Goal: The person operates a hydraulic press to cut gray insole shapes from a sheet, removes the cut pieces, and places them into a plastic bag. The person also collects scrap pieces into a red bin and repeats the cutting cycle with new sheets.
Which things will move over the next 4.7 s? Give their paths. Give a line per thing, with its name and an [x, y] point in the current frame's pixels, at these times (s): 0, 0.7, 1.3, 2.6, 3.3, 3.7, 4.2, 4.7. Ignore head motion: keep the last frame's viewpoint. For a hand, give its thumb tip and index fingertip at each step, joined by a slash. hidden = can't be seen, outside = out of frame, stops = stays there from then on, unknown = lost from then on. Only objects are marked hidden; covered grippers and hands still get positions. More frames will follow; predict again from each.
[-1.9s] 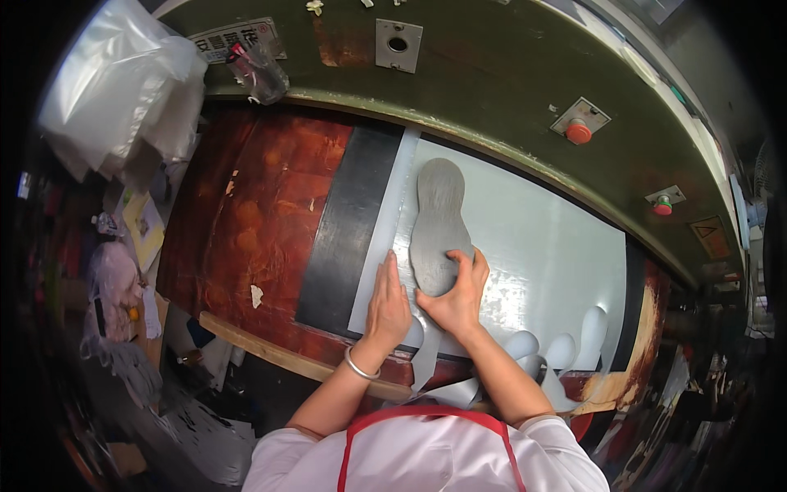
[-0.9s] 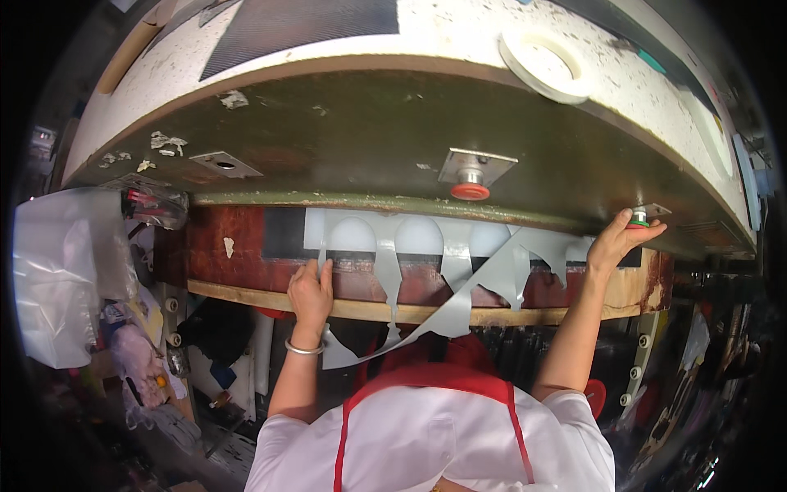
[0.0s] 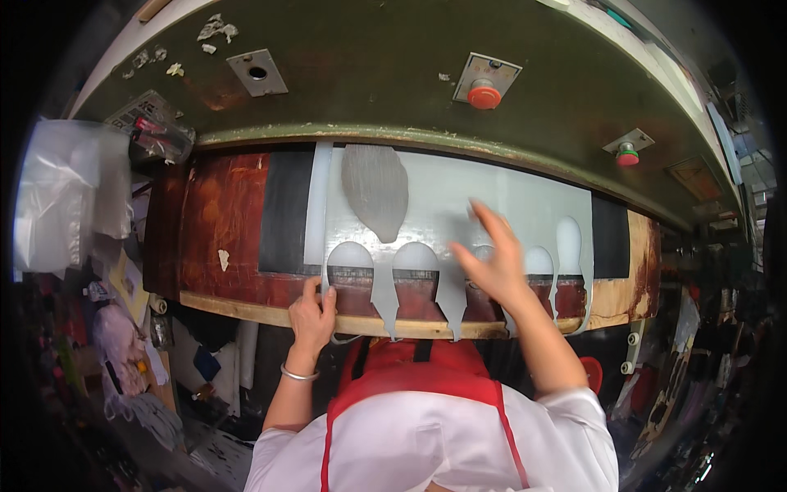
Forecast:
sole-shaped metal cutting die: [375, 187] [433, 226] [442, 186] [424, 218] [488, 215] hidden hidden hidden
gray material sheet: [457, 219] [461, 233] [451, 210] [470, 227] [451, 236] [412, 205] [424, 216] [364, 197]
sliding wooden press board with cutting mat: [221, 234] [214, 251] [220, 217] [217, 242] [203, 242] [226, 227] [215, 217] [196, 231]
left hand: [330, 291]/[325, 293] [335, 347]/[329, 349] [327, 250]/[322, 253] [321, 328]/[318, 336] [322, 314]/[321, 319] [349, 242]/[338, 251] [358, 224]/[351, 226] [243, 355]/[246, 351]
right hand: [456, 246]/[474, 208] [436, 296]/[455, 237] [621, 138]/[653, 159] [417, 283]/[446, 229] [481, 262]/[520, 210] [635, 153]/[656, 162] [539, 205]/[574, 198] [338, 239]/[358, 205]

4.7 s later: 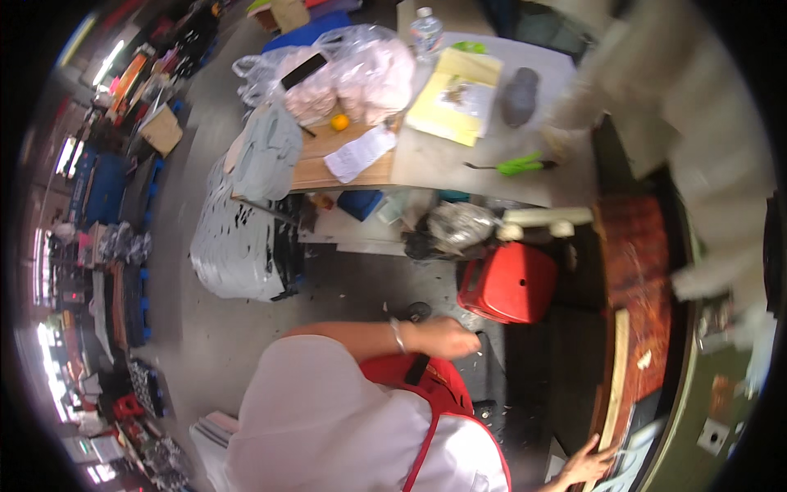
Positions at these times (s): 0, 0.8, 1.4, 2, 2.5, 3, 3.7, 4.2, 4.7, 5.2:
gray material sheet: [631, 461] [631, 461] [631, 461] [631, 461] [631, 461] [631, 461] [631, 461] [631, 461] [631, 461] outside
sliding wooden press board with cutting mat: [639, 320] [626, 271] [626, 271] [626, 271] [626, 271] [626, 271] [626, 271] [596, 312] [631, 383] [631, 383]
left hand: [471, 350]/[472, 348] [347, 176]/[350, 165] [347, 186]/[349, 170] [335, 186]/[336, 167] [335, 191]/[332, 167] [337, 192]/[338, 171] [338, 191]/[337, 169] [383, 191]/[372, 164] [571, 484]/[592, 482] [560, 490]/[586, 485]
right hand: [600, 437]/[622, 446] [615, 456]/[628, 469] [615, 460]/[629, 475] [616, 460]/[625, 476] [616, 458]/[627, 475] [608, 462]/[620, 477] [584, 464]/[598, 481] [516, 437]/[539, 464] outside outside

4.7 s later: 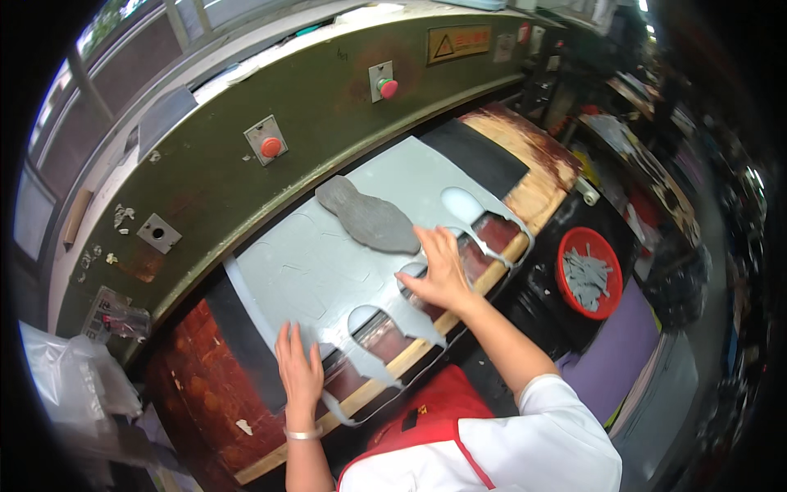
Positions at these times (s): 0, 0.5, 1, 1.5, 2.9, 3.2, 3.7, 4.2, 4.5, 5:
sole-shaped metal cutting die: [368, 216] [369, 227] [387, 207] [392, 202] [379, 206] [388, 220] [427, 190] [408, 172] stops
gray material sheet: [357, 258] [367, 269] [368, 274] [365, 267] [358, 260] [373, 288] [375, 293] [350, 269] [336, 276] [340, 258]
sliding wooden press board with cutting mat: [209, 387] [209, 387] [209, 387] [196, 371] [190, 296] [191, 368] [195, 377] [185, 333] [181, 313] [193, 230]
left hand: [312, 346]/[295, 326] [347, 323]/[323, 301] [351, 333]/[328, 309] [284, 375]/[265, 362] [264, 369]/[277, 376] [286, 393]/[298, 409] [298, 410]/[307, 425] [264, 351]/[275, 367] [243, 314]/[251, 328] [233, 314]/[243, 330]
right hand: [401, 276]/[414, 230] [397, 267]/[390, 219] [415, 246]/[416, 198] [411, 230]/[418, 183] [473, 196]/[481, 193] [409, 249]/[403, 201] [452, 222]/[452, 172] [410, 180]/[430, 145] [366, 123]/[404, 97] [423, 175]/[431, 176]

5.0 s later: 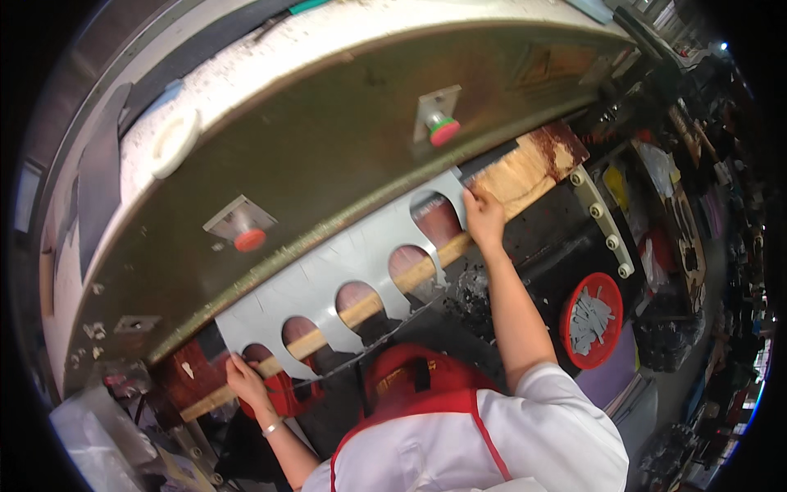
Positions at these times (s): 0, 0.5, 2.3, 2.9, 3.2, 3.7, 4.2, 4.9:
sole-shaped metal cutting die: [449, 207] [450, 216] [697, 343] [550, 231] stops
gray material sheet: [344, 277] [336, 289] [387, 287] [390, 312] [403, 316] [451, 296] [399, 321] [406, 345]
sliding wooden press board with cutting mat: [184, 375] [205, 403] [234, 441] stops
stack of gray cut insole pieces: hidden hidden hidden [478, 273] [473, 277] [365, 197] [432, 304] [253, 296]
left hand: [232, 350]/[244, 357] [245, 390]/[253, 396] [317, 326]/[302, 313] [330, 333]/[317, 322] [474, 318]/[486, 288] [355, 206]/[343, 197] [435, 344]/[470, 327] [225, 357]/[204, 325]
right hand: [463, 193]/[472, 188] [482, 250]/[502, 220] [669, 368]/[684, 343] [531, 279]/[549, 247] [515, 295]/[505, 259] [505, 318]/[512, 299] [493, 338]/[485, 345] [489, 363]/[493, 353]

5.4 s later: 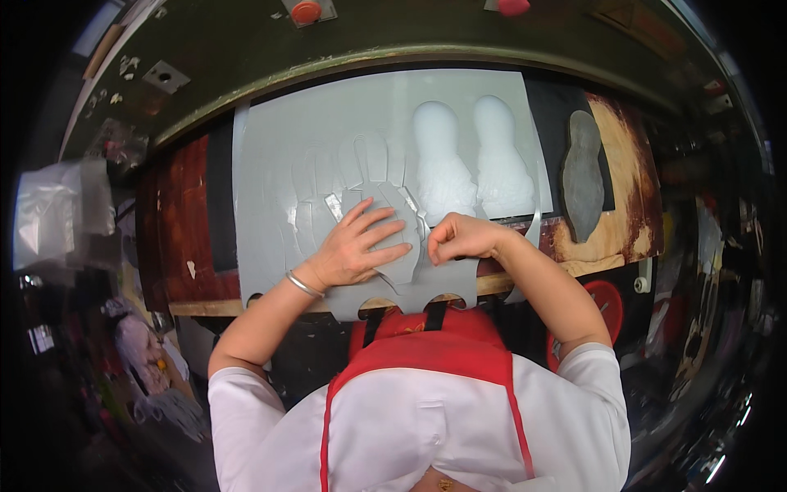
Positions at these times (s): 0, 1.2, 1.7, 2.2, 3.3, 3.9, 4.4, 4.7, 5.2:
sole-shaped metal cutting die: [583, 175] [583, 175] [583, 175] [583, 175] [583, 175] [583, 175] [565, 160] [570, 162] [475, 155]
gray material sheet: [387, 184] [387, 192] [387, 193] [395, 193] [393, 189] [406, 160] [406, 160] [398, 164] [410, 162]
stack of gray cut insole pieces: [381, 215] [138, 94] [319, 229] [217, 146] [143, 184] [166, 219] [183, 241] [193, 252] [193, 252]
left hand: [378, 262]/[403, 249] [90, 102]/[103, 90] [328, 274]/[350, 269] [214, 143]/[215, 133] [121, 202]/[120, 191] [213, 257]/[204, 230] [267, 172]/[255, 151] [287, 231]/[271, 204] [291, 210]/[278, 185]
right hand: [433, 259]/[434, 262] [374, 284]/[384, 285] [377, 274]/[376, 278] [388, 265]/[389, 261] [356, 289]/[352, 282] [545, 226]/[570, 211] [540, 204]/[573, 174] [544, 210]/[579, 181] [471, 236]/[507, 177]

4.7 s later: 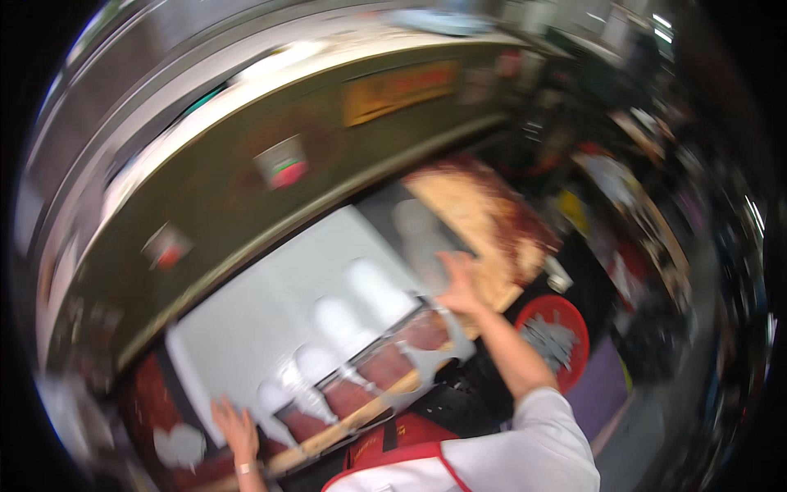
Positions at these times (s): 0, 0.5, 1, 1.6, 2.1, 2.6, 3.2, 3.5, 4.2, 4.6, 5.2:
sole-shaped metal cutting die: [424, 244] [324, 305] [232, 340] [228, 325] [228, 325] [228, 325] [268, 351] [277, 346] hidden hidden [251, 359]
gray material sheet: [301, 326] [309, 320] [311, 316] [293, 302] [295, 302] [300, 322] [321, 341] [320, 341] [284, 345] [273, 324] [312, 356]
sliding wooden press board with cutting mat: [154, 412] [154, 412] [154, 412] [148, 402] [135, 395] [150, 415] [164, 449] [161, 443] [155, 426] [318, 339] [156, 443]
left hand: [244, 414]/[221, 397] [236, 398]/[218, 382] [235, 401]/[212, 386] [221, 384]/[221, 395] [208, 379]/[210, 387] [238, 434]/[241, 440] [275, 482]/[279, 490] [264, 474]/[268, 482] [202, 403]/[207, 410] [197, 413]/[200, 414] [249, 470]/[251, 476]
right hand: [424, 298]/[440, 254] [345, 370]/[350, 311] [240, 390]/[221, 351] [297, 161]/[341, 133] [308, 309]/[311, 296] [270, 329]/[275, 291] [271, 420]/[254, 364] [275, 402]/[256, 358] [267, 238]/[318, 204] [296, 360]/[304, 350] [258, 416]/[238, 375]

